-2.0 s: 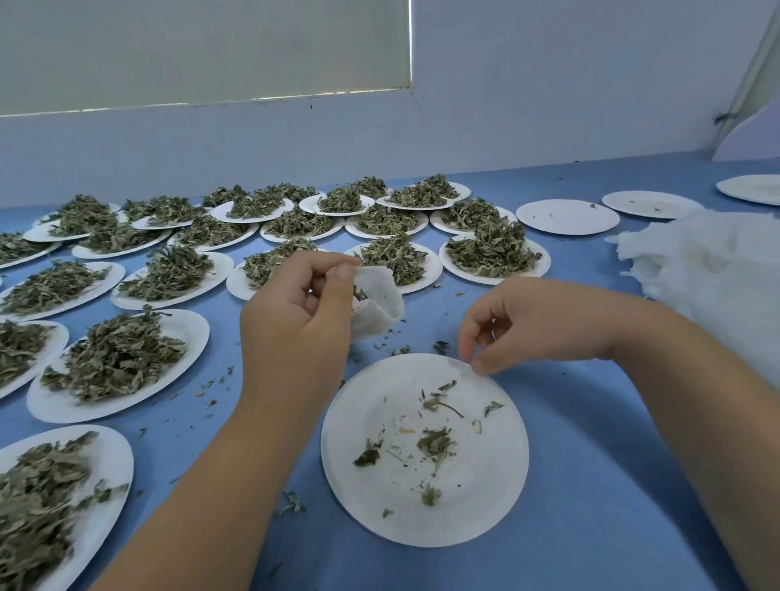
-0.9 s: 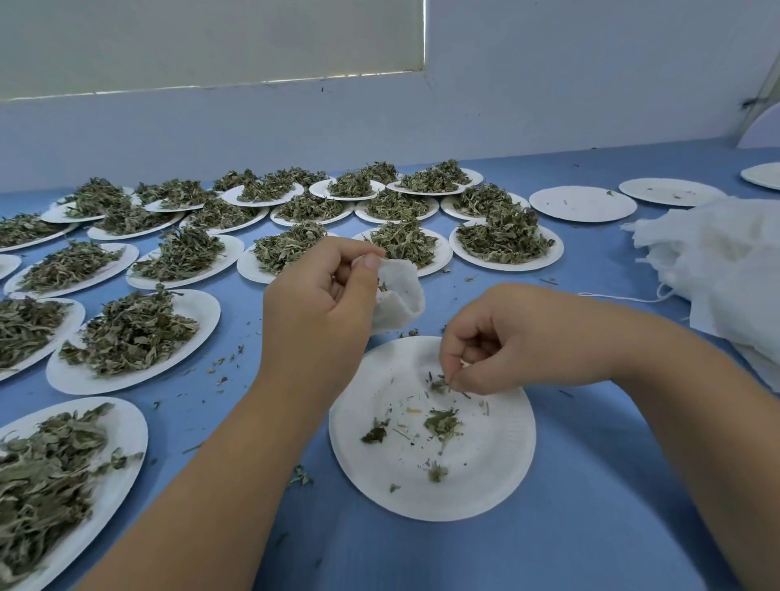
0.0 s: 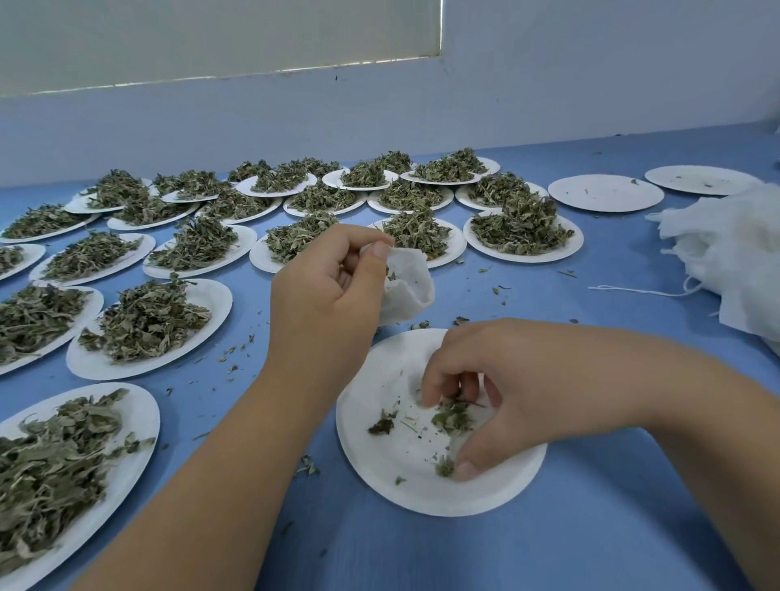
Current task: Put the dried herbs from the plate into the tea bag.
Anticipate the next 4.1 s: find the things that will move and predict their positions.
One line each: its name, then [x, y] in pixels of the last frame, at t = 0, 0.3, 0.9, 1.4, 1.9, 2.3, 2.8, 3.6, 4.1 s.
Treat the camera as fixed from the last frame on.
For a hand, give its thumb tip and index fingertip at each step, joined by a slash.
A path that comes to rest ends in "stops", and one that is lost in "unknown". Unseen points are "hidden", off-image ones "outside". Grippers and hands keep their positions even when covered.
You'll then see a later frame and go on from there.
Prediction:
white drawstring tea bag: [407, 284] [407, 284] [406, 282] [405, 280] [424, 299] [432, 311] [431, 318] [420, 291] [420, 293]
pinch of dried herb leaves: [451, 417] [455, 413] [450, 416] [444, 412] [452, 329] [443, 312] hidden hidden hidden
left hand: [379, 242]/[400, 242] [378, 242]/[399, 241] [378, 239]/[399, 239] [375, 239]/[397, 237] [400, 257]/[419, 261] [415, 267]/[431, 269] [418, 269]/[440, 270] [394, 253]/[415, 255] [395, 253]/[417, 256]
right hand: [442, 479]/[415, 403] [427, 453]/[416, 414] [437, 445]/[415, 420] [439, 414]/[420, 425] [451, 335]/[447, 328] [445, 315]/[434, 319] [433, 303]/[426, 286] [484, 403]/[475, 395] [451, 405]/[442, 394]

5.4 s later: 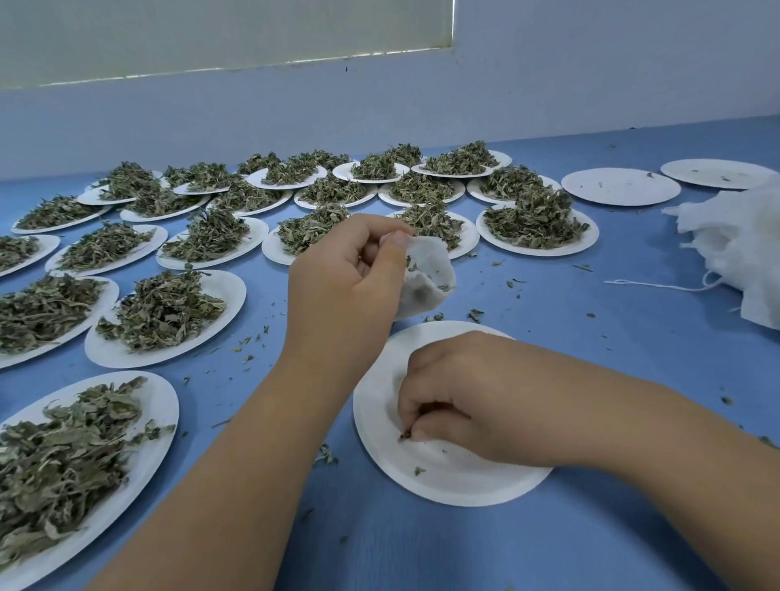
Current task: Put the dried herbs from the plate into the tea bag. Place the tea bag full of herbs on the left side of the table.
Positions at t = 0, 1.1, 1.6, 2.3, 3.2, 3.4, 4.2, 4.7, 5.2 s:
white drawstring tea bag: [427, 275] [426, 275] [431, 276] [424, 279] [446, 270] [438, 269] [449, 275] [438, 253] [428, 230]
dark dried herb scraps: [406, 433] [493, 415] [480, 415] [430, 246] hidden hidden hidden hidden hidden
left hand: [398, 230]/[418, 235] [400, 232]/[423, 234] [404, 233]/[426, 237] [400, 229]/[421, 234] [433, 252]/[458, 255] [417, 238]/[438, 246] [427, 243]/[450, 248] [451, 261]/[470, 262] [446, 281]/[397, 193]
right hand: [406, 427]/[404, 434] [502, 434]/[480, 388] [478, 412]/[478, 415] [436, 255]/[432, 266] [422, 274]/[412, 273] [411, 273]/[402, 269] [414, 268]/[418, 273] [428, 284]/[444, 284] [458, 197]/[447, 210]

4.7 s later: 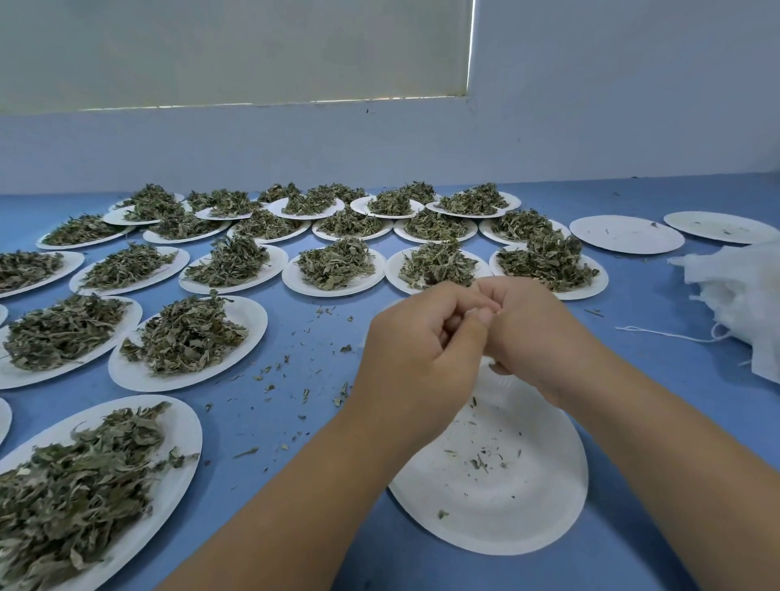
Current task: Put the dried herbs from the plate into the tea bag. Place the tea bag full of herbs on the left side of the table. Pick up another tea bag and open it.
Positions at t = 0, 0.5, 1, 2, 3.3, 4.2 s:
white drawstring tea bag: [465, 298] [456, 276] [295, 210] outside hidden hidden
white paper plate with herb crumbs: [487, 458] [487, 458] [487, 458] [487, 458] [487, 458] [497, 429]
left hand: [479, 308]/[497, 309] [470, 324]/[427, 239] [314, 270]/[304, 227] outside [123, 352]/[132, 344] [401, 383]/[414, 341]
right hand: [451, 325]/[467, 327] [486, 248]/[474, 258] [282, 248]/[285, 217] outside [196, 326]/[186, 323] [560, 374]/[558, 384]

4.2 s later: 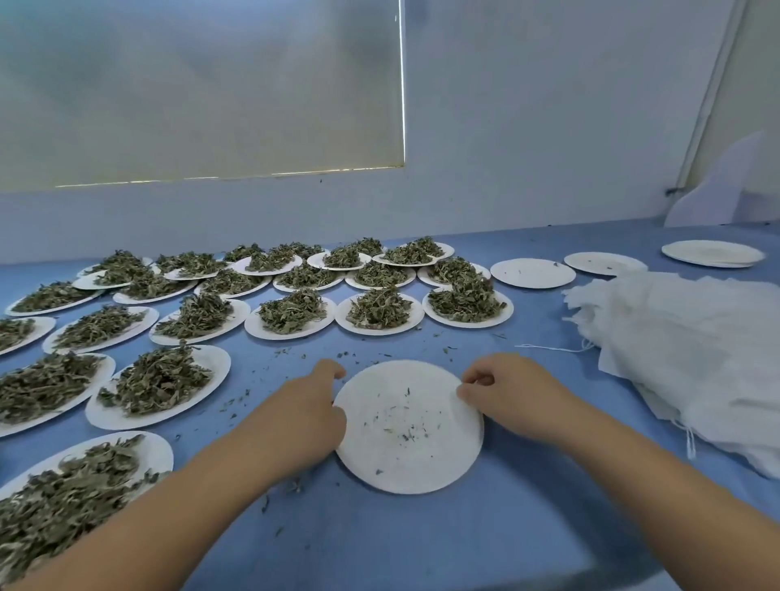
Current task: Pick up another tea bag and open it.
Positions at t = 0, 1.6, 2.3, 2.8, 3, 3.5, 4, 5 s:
white paper plate with herb crumbs: [408, 425] [520, 264] stops
white drawstring tea bag: hidden hidden [647, 290] [630, 270] [556, 251] [372, 305] [350, 371] [320, 330]
left hand: [339, 400]/[351, 367] [414, 323]/[425, 308] [430, 349]/[442, 337] [426, 354]/[441, 348] [427, 344]/[439, 331] [369, 334]/[312, 224] [309, 351]/[320, 357] [313, 353]/[348, 366]
right hand: [461, 383]/[461, 391] [536, 259]/[548, 273] [636, 309]/[659, 293] [629, 262]/[650, 268] [565, 218]/[592, 247] [382, 263]/[387, 299] [342, 319]/[384, 347] [341, 368]/[333, 362]

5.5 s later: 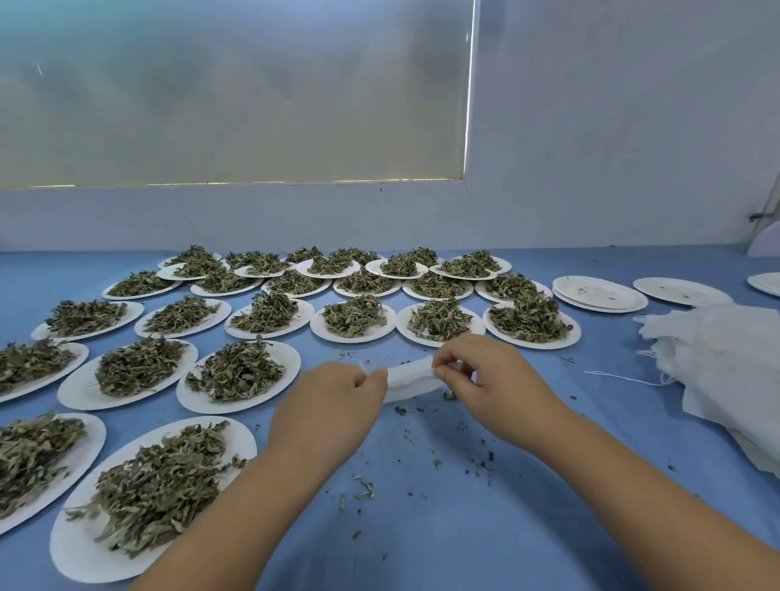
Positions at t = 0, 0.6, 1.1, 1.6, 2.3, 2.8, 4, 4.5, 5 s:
white drawstring tea bag: [411, 379] [406, 375] [340, 393] [345, 411] [350, 397] [448, 350] [396, 344] [409, 336] [398, 348]
white paper plate heaped with dried herbs: [155, 494] [155, 494] [155, 494] [155, 494] [164, 489] [307, 463] [441, 459] stops
clump of dried green herbs: hidden hidden hidden [161, 462] [179, 449] [304, 429] [429, 432] stops
left hand: [378, 364]/[343, 403] [395, 371]/[369, 391] [244, 371]/[250, 388] [36, 496]/[11, 546] [85, 505]/[61, 520] [243, 456]/[223, 462] [382, 330]/[366, 341] [402, 338]/[391, 348] [384, 338]/[384, 344]
right hand: [433, 365]/[432, 373] [411, 351]/[406, 354] [342, 341]/[331, 347] [340, 380]/[328, 390] [366, 363]/[354, 367] [482, 331]/[460, 314] [420, 323]/[408, 312] [418, 330]/[418, 293] [413, 350]/[395, 306]

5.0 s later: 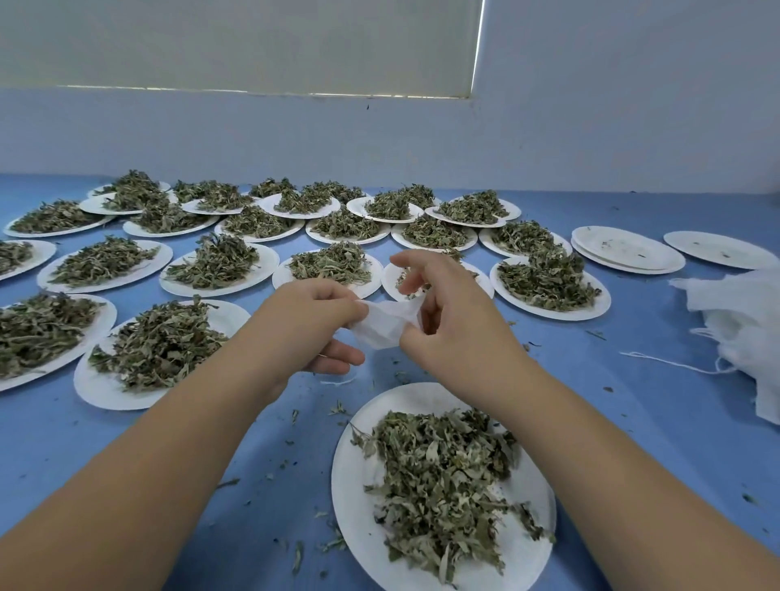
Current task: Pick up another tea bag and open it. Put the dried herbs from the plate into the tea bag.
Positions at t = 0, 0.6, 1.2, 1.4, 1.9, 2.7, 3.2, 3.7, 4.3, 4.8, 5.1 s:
white drawstring tea bag: [385, 322] [381, 320] [389, 317] [397, 325] [369, 300] [396, 339] [402, 342] [412, 349] [398, 342] [409, 340] hidden
clump of dried green herbs: [424, 440] [424, 440] [424, 440] [424, 440] [424, 440] [422, 417] [436, 382] [438, 362] [431, 359] stops
left hand: [366, 307]/[366, 315] [365, 293]/[368, 306] [365, 284]/[369, 301] [373, 296]/[374, 296] [329, 279]/[352, 283] [370, 318]/[372, 326] [377, 323]/[390, 325] [404, 344]/[410, 348] [398, 346]/[411, 351] [406, 336]/[408, 347] [399, 337]/[409, 347]
right hand: [406, 326]/[383, 263] [401, 304]/[398, 255] [412, 334]/[398, 287] [417, 340]/[402, 297] [380, 513]/[386, 422] [413, 429]/[406, 419] [439, 394]/[413, 363] [425, 367]/[422, 367] [402, 376]/[404, 352] [409, 361]/[409, 347] [388, 387]/[397, 348]

